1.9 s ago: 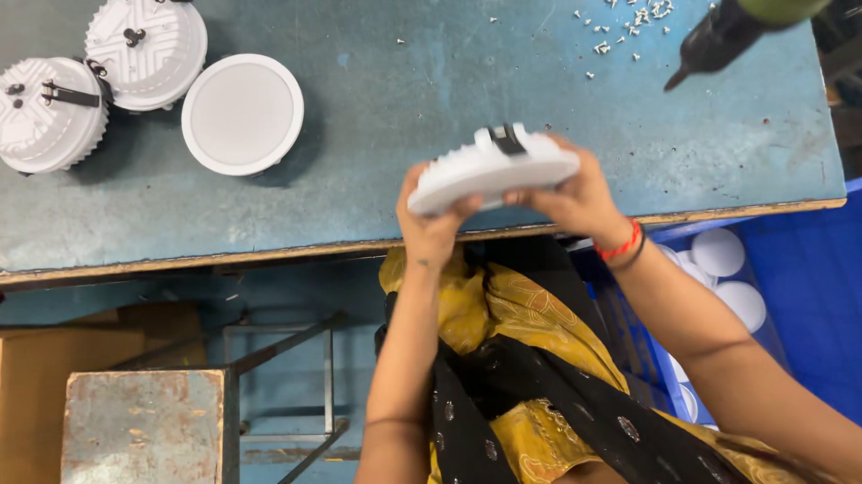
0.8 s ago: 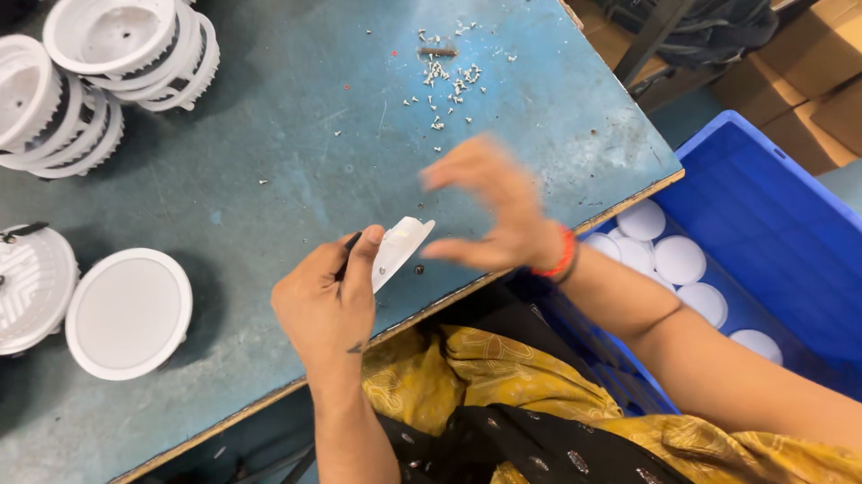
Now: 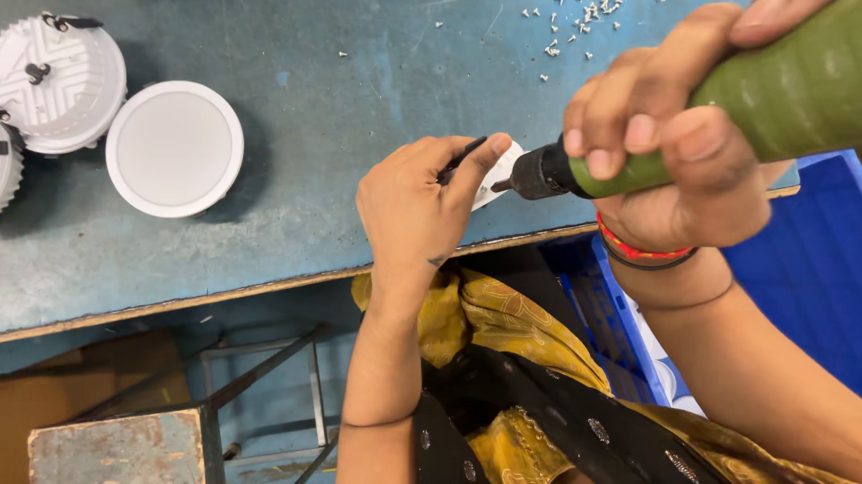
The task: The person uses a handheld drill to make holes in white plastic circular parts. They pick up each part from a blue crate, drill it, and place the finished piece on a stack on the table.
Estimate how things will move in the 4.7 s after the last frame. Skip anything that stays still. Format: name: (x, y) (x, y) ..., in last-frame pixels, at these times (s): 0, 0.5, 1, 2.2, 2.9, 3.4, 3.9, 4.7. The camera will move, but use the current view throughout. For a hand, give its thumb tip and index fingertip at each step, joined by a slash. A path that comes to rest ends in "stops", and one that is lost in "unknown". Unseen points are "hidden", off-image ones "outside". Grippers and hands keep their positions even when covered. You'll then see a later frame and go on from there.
white round light housing with black clips: (482, 175) (485, 175) (487, 176) (476, 169) (526, 318) (403, 364) (286, 86) (283, 99)
green handheld drill: (714, 121) (708, 114) (711, 110) hidden hidden (645, 13) stops
white plastic disc: hidden hidden hidden (489, 282) (602, 286) (672, 320) (668, 311) hidden
left hand: (503, 143)/(481, 145) (511, 139)/(481, 147) (512, 135)/(484, 144) (474, 143)/(458, 134) (343, 154)/(356, 142) (258, 225)/(284, 183) (239, 38)/(243, 30) (182, 122)/(137, 119)
right hand: (692, 118)/(742, 28) (677, 122)/(733, 19) (614, 140)/(681, 36) unknown

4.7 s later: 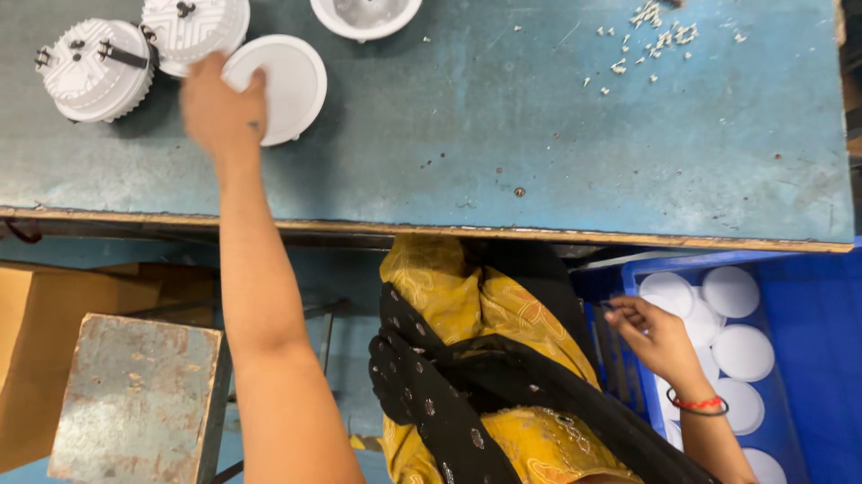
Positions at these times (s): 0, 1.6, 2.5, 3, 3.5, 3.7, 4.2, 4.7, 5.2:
white round light housing with black clips: (275, 89) (481, 178) (502, 173) (502, 169) (502, 168) (502, 165) (496, 161) (513, 161) (500, 170)
green handheld drill: (693, 22) (693, 22) (689, 97) (687, 148) (689, 138) (695, 133) (670, 111) (665, 76) hidden
left hand: (271, 74)/(237, 65) (478, 157)/(460, 156) (506, 147)/(480, 163) (525, 154)/(490, 168) (529, 154)/(492, 164) (529, 154)/(489, 166) (522, 148)/(487, 161) (526, 149)/(488, 161) (519, 169)/(487, 172)
right hand: (611, 319)/(613, 301) (487, 188)/(496, 160) unknown

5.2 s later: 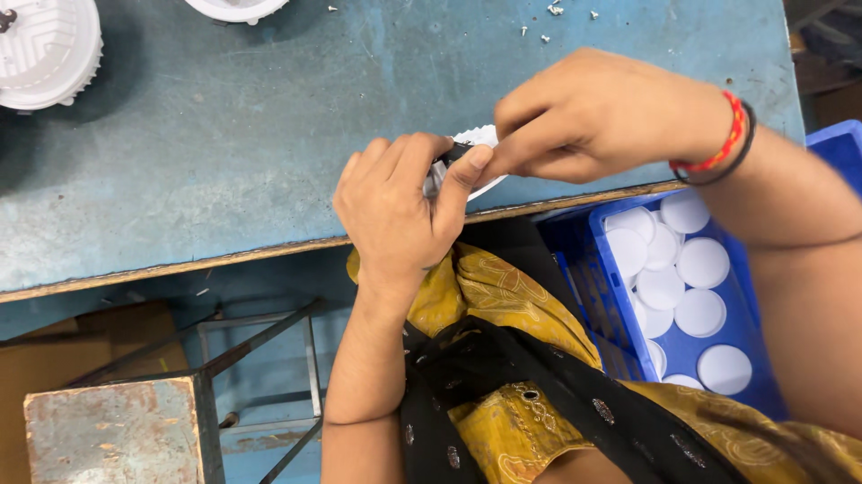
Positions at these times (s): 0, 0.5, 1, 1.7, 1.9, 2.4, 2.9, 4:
white round light housing with black clips: (467, 161) (447, 142) (352, 198) (440, 186) (442, 188) (470, 171) (469, 164) (458, 150)
green handheld drill: hidden hidden hidden (644, 14) (649, 24) (663, 52) (679, 82) (671, 81)
left hand: (482, 147)/(447, 156) (446, 132)/(406, 131) (313, 225)/(277, 191) (464, 222)/(430, 151) (465, 222)/(435, 157) (478, 146)/(457, 138) (468, 139)/(451, 133) (462, 119)/(451, 118)
right hand: (519, 172)/(499, 169) (509, 109)/(500, 107) (522, 148)/(516, 109) (471, 181)/(454, 147) (468, 176)/(454, 144) unknown

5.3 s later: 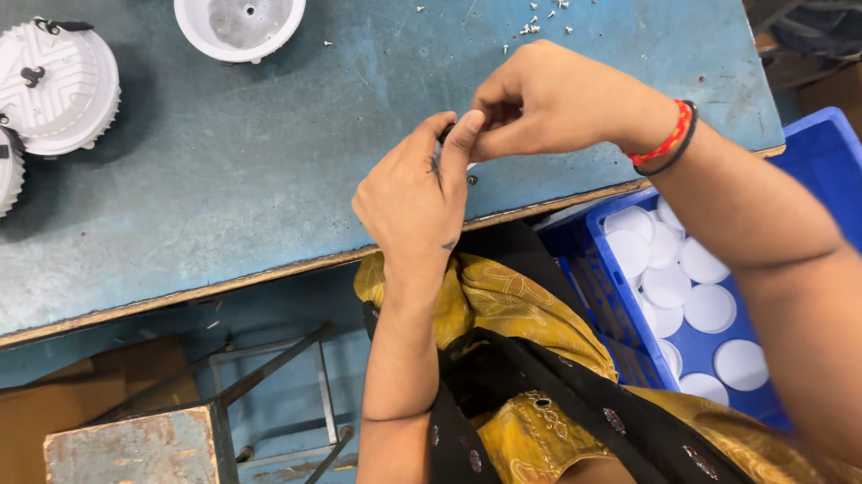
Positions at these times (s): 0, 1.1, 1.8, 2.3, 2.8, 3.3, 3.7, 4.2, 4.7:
white round light housing with black clips: (461, 155) (367, 181) (375, 167) (362, 210) (350, 249) (338, 142) (324, 153) (237, 24) (252, 48)
white plastic disc: hidden hidden hidden hidden hidden hidden (614, 219) (657, 284) hidden
left hand: (472, 116)/(443, 115) (275, 166)/(286, 143) (287, 177)/(289, 152) unknown
right hand: (472, 146)/(482, 132) (448, 268)/(453, 231) (472, 186)/(471, 164) (516, 227)/(506, 206) (482, 177)/(480, 161) (479, 161)/(483, 141) (633, 195)/(653, 179) (641, 284)/(648, 295) (608, 262)/(614, 258)

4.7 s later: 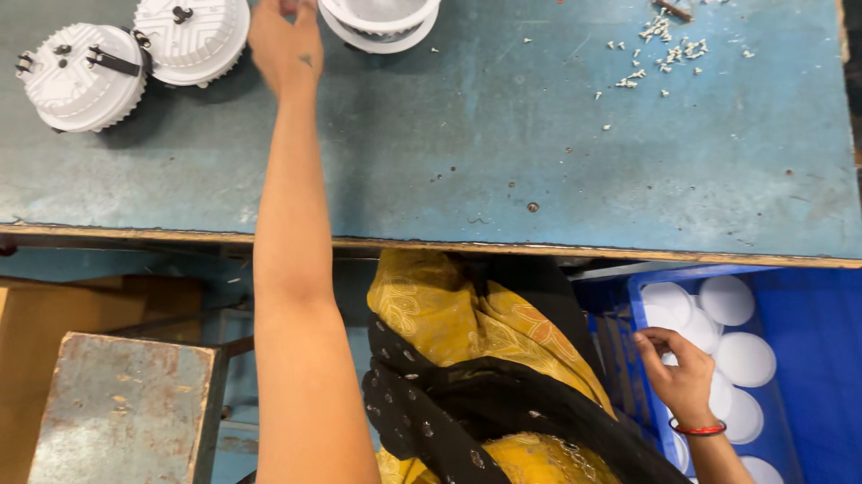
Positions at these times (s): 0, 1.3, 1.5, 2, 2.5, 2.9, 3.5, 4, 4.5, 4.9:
white round light housing with black clips: (191, 30) (454, 152) (438, 159) (524, 163) (509, 160) (507, 184) (518, 189) (521, 182) (527, 184) (523, 193)
green handheld drill: hidden hidden hidden (722, 108) (705, 106) (717, 142) (730, 157) (731, 146) (639, 116) (727, 77)
left hand: outside (443, 164)/(417, 113) (442, 150)/(419, 115) (533, 178)/(506, 143) (541, 163)/(519, 136) (510, 168)/(498, 159) (521, 169)/(514, 164) (524, 165)/(516, 159) (521, 165)/(509, 156) (523, 180)/(504, 167)

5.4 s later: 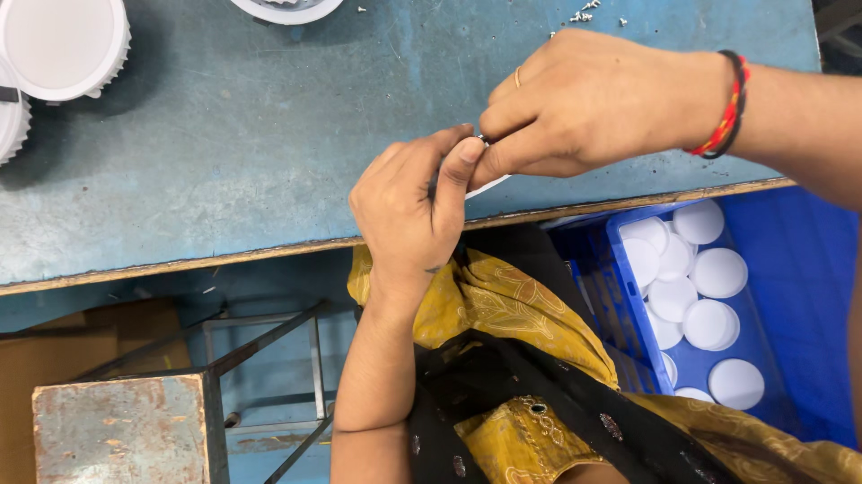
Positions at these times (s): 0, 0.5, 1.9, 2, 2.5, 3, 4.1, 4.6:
white round light housing with black clips: (478, 168) (486, 169) (477, 172) (482, 171) (423, 146) (414, 134) (452, 162) (468, 158)
left hand: (478, 139)/(468, 133) (497, 151)/(487, 140) (496, 159)/(484, 147) (493, 156)/(482, 142) (436, 157)/(385, 124) (358, 160)/(350, 118) (450, 124)/(430, 144) (460, 124)/(434, 148)
right hand: (513, 168)/(489, 174) (512, 173)/(490, 179) (516, 178)/(492, 181) (513, 166)/(497, 174) (575, 23)/(582, 18) (441, 168)/(448, 123) (468, 157)/(461, 125) unknown

